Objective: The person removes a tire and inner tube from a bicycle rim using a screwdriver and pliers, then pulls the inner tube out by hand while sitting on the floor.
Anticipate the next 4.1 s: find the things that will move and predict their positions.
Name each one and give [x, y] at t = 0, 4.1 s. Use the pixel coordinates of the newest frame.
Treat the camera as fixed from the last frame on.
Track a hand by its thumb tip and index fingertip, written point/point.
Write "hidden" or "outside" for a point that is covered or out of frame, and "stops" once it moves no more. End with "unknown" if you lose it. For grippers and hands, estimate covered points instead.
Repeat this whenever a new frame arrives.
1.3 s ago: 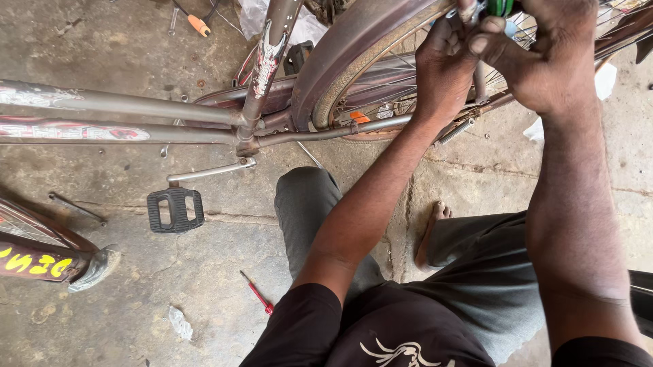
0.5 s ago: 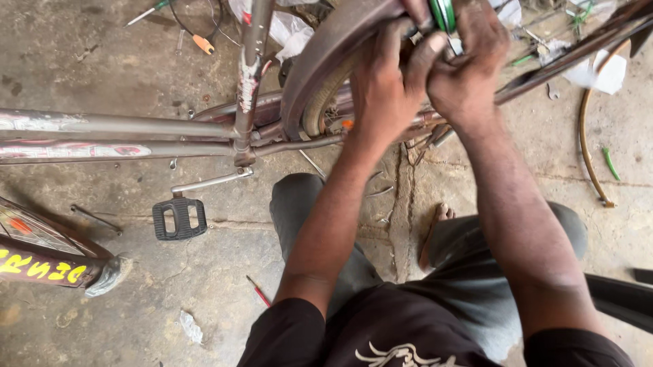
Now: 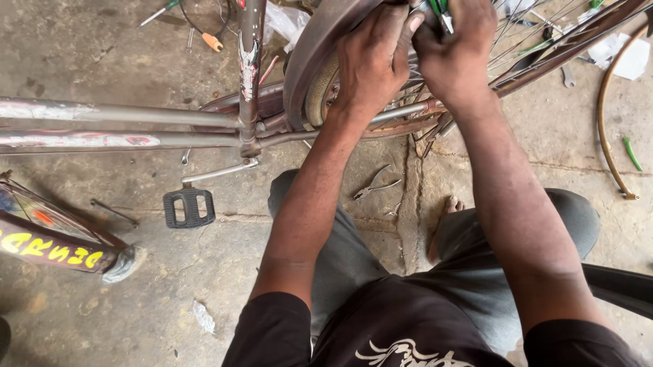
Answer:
right hand: [426, 23]/[429, 3] [328, 222]/[328, 220]

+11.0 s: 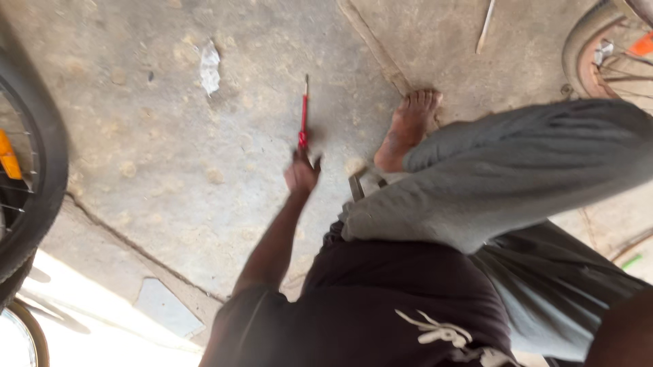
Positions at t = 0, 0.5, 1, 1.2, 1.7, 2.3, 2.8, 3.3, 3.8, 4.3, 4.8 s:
red-handled screwdriver: [304, 122] [350, 112] outside outside outside outside outside outside outside outside outside
left hand: [322, 159]/[310, 151] [354, 121]/[354, 116] outside outside outside outside outside outside outside outside outside

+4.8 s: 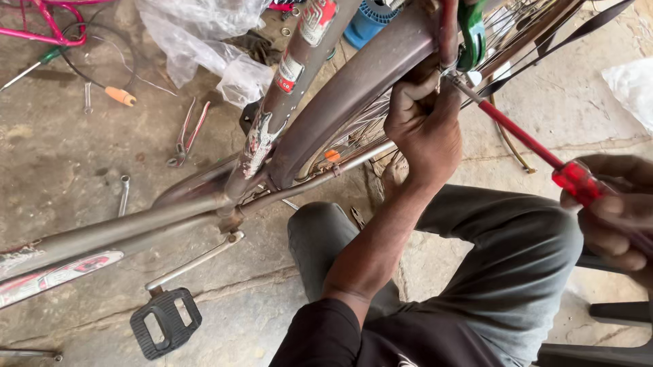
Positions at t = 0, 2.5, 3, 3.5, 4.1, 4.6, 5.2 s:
red-handled screwdriver: [552, 160] hidden [372, 268] [359, 259] [517, 123] [508, 117] [506, 90]

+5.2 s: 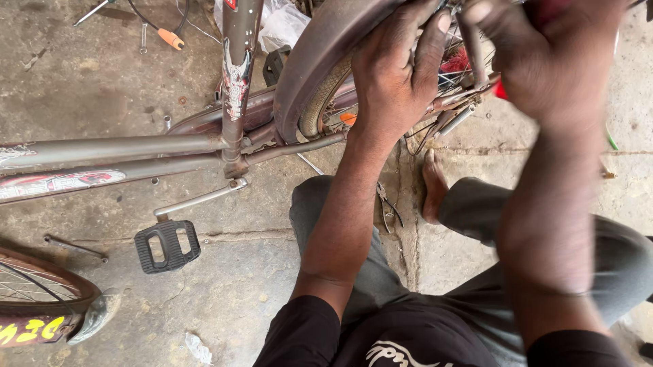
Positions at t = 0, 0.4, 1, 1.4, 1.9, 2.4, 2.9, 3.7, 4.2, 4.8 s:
red-handled screwdriver: [531, 36] [516, 13] [510, 35] [523, 20] [523, 20] [510, 15] [508, 18] [516, 15] [487, 207] [569, 133]
left hand: [441, 25]/[442, 1] [431, 30]/[435, 4] [434, 32]/[437, 8] [436, 32]/[439, 9] [437, 31]/[440, 7] [444, 40]/[450, 18] [428, 37]/[416, 4] [439, 25]/[437, 6] [441, 26]/[440, 6] [447, 22]/outside
right hand: [489, 25]/[510, 14] [468, 36]/[489, 28] [477, 23]/[479, 30] [483, 23]/[495, 35] [475, 21]/[486, 39] [468, 20]/[490, 37] [467, 14]/[481, 33] [458, 16]/[469, 7] [462, 210]/[459, 198] [592, 196]/[627, 150]

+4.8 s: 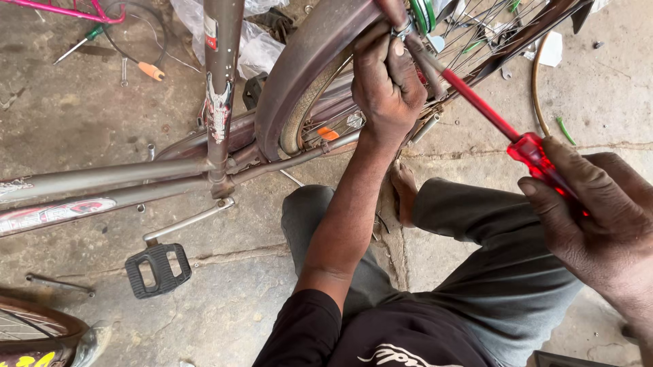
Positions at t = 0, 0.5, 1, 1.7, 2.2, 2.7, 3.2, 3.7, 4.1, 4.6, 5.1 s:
red-handled screwdriver: [507, 131] [503, 133] [501, 131] [520, 109] [507, 125] [513, 137] [521, 131] [532, 133] [552, 122] [544, 130] [538, 107]
left hand: [397, 45]/[394, 27] [398, 47]/[393, 28] [398, 46]/[395, 27] [408, 52]/[402, 34] [429, 41]/[404, 38] [435, 40]/[408, 49] [434, 45]/[410, 62] [436, 45]/[411, 54] [437, 39]/[413, 59] [434, 38]/[411, 47] [427, 49]/[403, 41]
right hand: [532, 182]/[552, 141] [520, 182]/[539, 140] [519, 182]/[540, 139] [552, 153]/[570, 109] [539, 164]/[565, 127] [541, 185]/[567, 153] [547, 173]/[571, 140] [545, 184]/[570, 147] [563, 166]/[590, 134] [559, 170]/[586, 136] [553, 163]/[578, 123]

